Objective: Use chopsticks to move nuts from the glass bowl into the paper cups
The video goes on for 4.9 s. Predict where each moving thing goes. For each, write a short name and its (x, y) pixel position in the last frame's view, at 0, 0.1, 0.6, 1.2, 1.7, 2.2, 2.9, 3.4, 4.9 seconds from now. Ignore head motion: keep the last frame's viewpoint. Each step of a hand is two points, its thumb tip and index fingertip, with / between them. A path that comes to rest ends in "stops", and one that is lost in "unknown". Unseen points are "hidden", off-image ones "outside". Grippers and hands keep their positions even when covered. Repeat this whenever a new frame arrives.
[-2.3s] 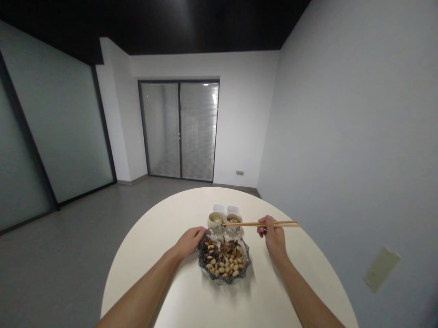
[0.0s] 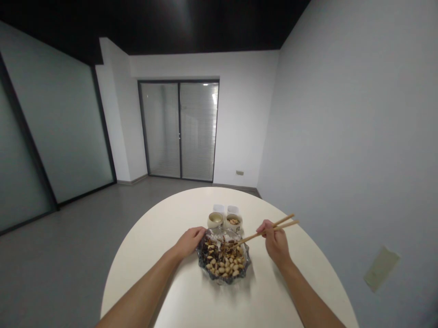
pair of wooden chopsticks: (264, 232) (267, 233) (266, 234) (266, 234) (267, 228) (269, 227) (271, 225) (270, 224) (247, 238)
small beige nut: hidden hidden hidden (239, 255) (232, 239) (234, 232) (234, 223) (233, 222) hidden
right hand: (266, 220)/(258, 233) (271, 220)/(260, 235) (266, 220)/(259, 238) (268, 218)/(260, 234) (276, 214)/(264, 225) (280, 215)/(268, 224) (283, 216)/(270, 223) (281, 216)/(267, 223) (244, 230)/(245, 240)

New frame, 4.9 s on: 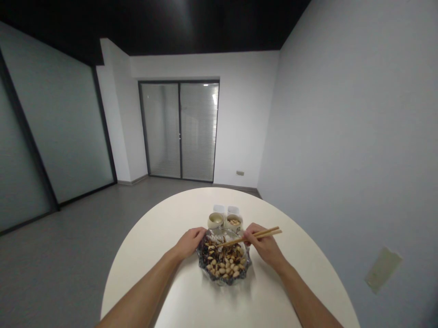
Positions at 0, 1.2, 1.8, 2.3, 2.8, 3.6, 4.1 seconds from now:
pair of wooden chopsticks: (248, 239) (255, 240) (255, 239) (252, 239) (256, 235) (251, 235) (249, 235)
right hand: (244, 230)/(246, 241) (248, 232)/(244, 232) (249, 232)/(248, 236) (246, 234)/(244, 238) (251, 227)/(247, 228) (247, 226)/(246, 229) (245, 229)/(243, 230)

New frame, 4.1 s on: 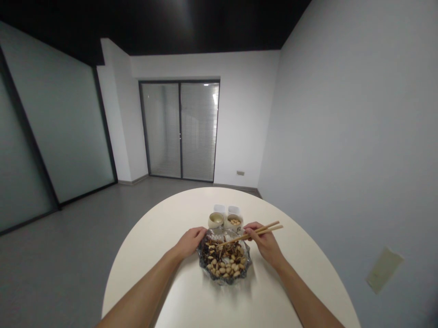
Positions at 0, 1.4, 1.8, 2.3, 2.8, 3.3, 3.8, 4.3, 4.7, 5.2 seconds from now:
pair of wooden chopsticks: (250, 235) (251, 231) (251, 226) (250, 226) (250, 232) (247, 236) (245, 237) (244, 239) (244, 245) (244, 245)
small pale nut: (218, 246) (217, 234) (218, 221) (219, 221) hidden hidden hidden hidden hidden hidden
right hand: (245, 228)/(244, 230) (248, 224)/(246, 226) (247, 219)/(244, 221) (245, 220)/(242, 224) (246, 225)/(245, 230) (242, 231)/(242, 236) (240, 233)/(240, 238) (239, 235)/(238, 238) (233, 246)/(236, 247) (233, 245)/(234, 247)

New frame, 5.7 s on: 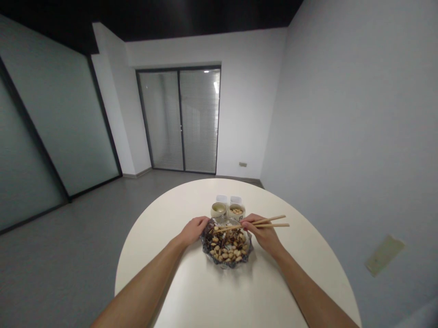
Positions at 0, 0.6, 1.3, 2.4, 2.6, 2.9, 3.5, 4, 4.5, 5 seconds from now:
pair of wooden chopsticks: (250, 226) (263, 217) (275, 213) (266, 218) (262, 220) (261, 223) (260, 224) (264, 218) (269, 213) (269, 208)
small beige nut: (215, 231) (226, 220) (239, 208) hidden hidden hidden hidden hidden hidden hidden
small brown nut: hidden hidden hidden hidden hidden hidden (229, 235) (230, 225) (233, 210) (238, 200)
right hand: (242, 221)/(241, 224) (256, 212)/(254, 215) (266, 206)/(263, 209) (257, 212)/(256, 216) (255, 214)/(255, 219) (253, 216)/(254, 222) (252, 219)/(253, 223) (257, 213)/(256, 218) (260, 207)/(258, 210) (261, 201)/(259, 203)

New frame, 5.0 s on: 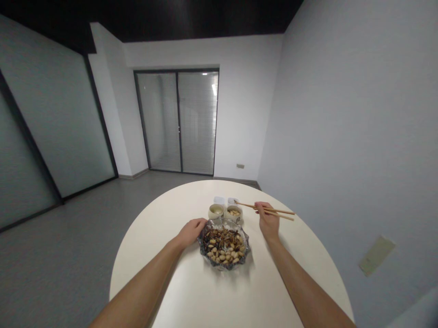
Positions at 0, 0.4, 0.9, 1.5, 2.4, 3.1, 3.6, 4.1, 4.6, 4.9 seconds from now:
pair of wooden chopsticks: (266, 210) (264, 210) (263, 216) (253, 229) (249, 229) (245, 232) (251, 227) (255, 223) (260, 220) (262, 217)
small dark nut: hidden hidden hidden hidden hidden hidden (218, 228) (221, 226) (224, 220) (228, 211)
right hand: (258, 203)/(256, 205) (256, 204)/(255, 206) (253, 210)/(251, 213) (244, 229)/(247, 232) (239, 228)/(239, 229) (235, 233)/(234, 232) (242, 226)/(240, 225) (245, 221)/(243, 222) (250, 215)/(248, 215) (254, 210)/(253, 210)

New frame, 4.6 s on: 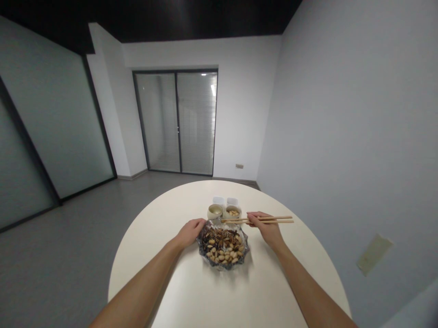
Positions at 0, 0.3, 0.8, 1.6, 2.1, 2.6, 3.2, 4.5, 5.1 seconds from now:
pair of wooden chopsticks: (258, 220) (261, 217) (267, 212) (267, 212) (254, 223) (244, 231) (243, 232) (258, 221) (267, 215)
small dark nut: (222, 220) (226, 211) (235, 201) hidden hidden hidden hidden hidden hidden
small beige nut: hidden hidden hidden hidden hidden hidden (211, 240) (222, 225) (232, 208)
right hand: (248, 215)/(247, 215) (253, 210)/(251, 210) (259, 205)/(260, 205) (260, 205)/(259, 205) (245, 218)/(245, 220) (234, 229)/(235, 229) (235, 230)/(235, 230) (250, 217)/(249, 218) (260, 208)/(258, 209)

